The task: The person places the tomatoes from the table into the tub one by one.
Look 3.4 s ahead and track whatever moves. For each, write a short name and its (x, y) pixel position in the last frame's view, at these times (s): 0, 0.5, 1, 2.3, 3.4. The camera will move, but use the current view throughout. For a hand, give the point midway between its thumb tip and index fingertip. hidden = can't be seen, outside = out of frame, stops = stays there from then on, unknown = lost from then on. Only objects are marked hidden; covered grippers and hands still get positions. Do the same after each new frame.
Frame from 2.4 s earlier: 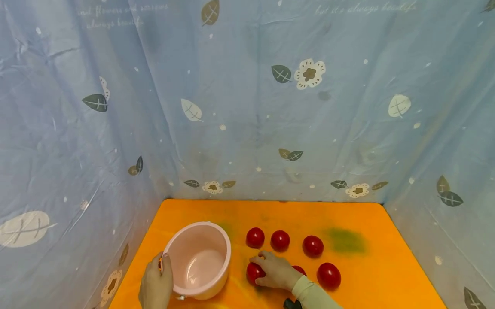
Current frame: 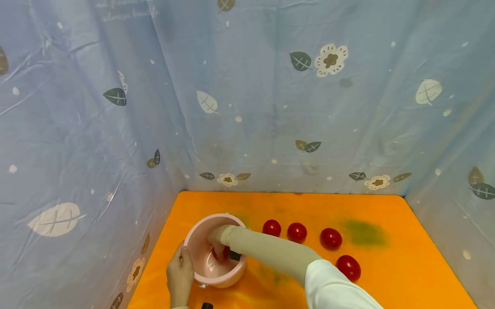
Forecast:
red tomato: (316, 270) (316, 270) (316, 270) (313, 268) (288, 229)

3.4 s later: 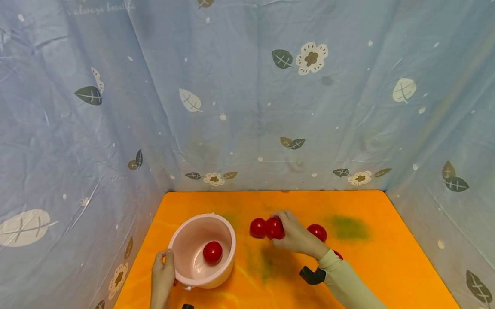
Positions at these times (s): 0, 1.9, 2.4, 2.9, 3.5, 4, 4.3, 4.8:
red tomato: (275, 228) hidden hidden (207, 268) stops

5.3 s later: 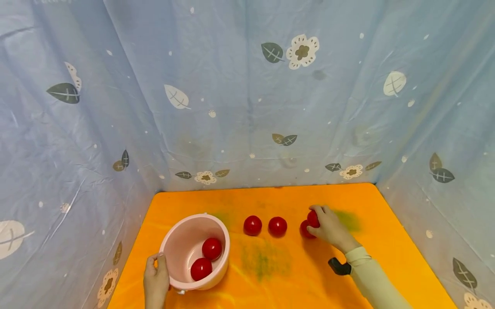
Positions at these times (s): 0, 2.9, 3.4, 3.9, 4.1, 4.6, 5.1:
red tomato: (314, 219) hidden (192, 252) stops

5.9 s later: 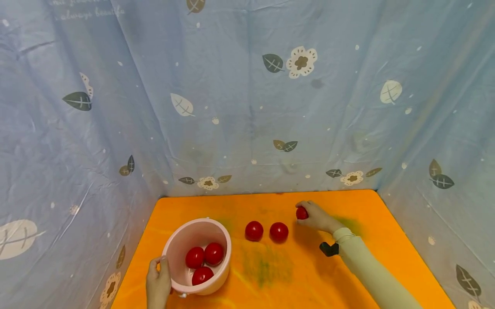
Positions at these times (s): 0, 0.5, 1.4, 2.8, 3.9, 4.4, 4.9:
red tomato: (302, 213) (281, 195) (188, 228) hidden (208, 265) (214, 266) (214, 266)
right hand: (297, 216) (275, 198) (184, 237) (206, 260) (200, 253) (226, 191) (265, 214)

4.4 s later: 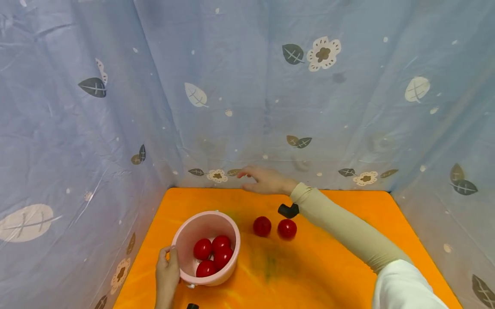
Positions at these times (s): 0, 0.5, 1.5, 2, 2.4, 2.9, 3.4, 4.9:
red tomato: (287, 228) (287, 228) (286, 229) (285, 232) (285, 230) (278, 203) (245, 186) (205, 255)
right hand: (239, 186) (276, 211) (281, 231) (280, 234) (281, 232) (275, 203) (241, 189) (205, 263)

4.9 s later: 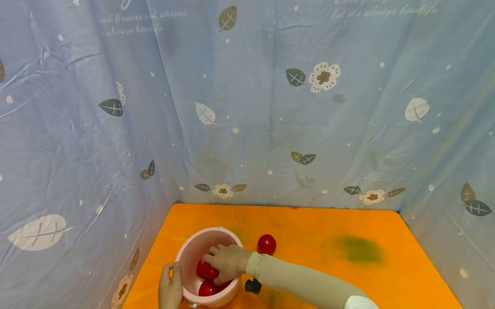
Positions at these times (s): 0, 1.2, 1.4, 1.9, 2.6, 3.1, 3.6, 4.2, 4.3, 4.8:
red tomato: (267, 245) (267, 245) (267, 245) (267, 245) (264, 244) (265, 243) (267, 236) (257, 205) (251, 204) (209, 232)
right hand: (209, 278) (211, 272) (209, 261) (244, 210) (260, 243) (260, 245) (262, 236) (253, 205) (246, 204) (204, 237)

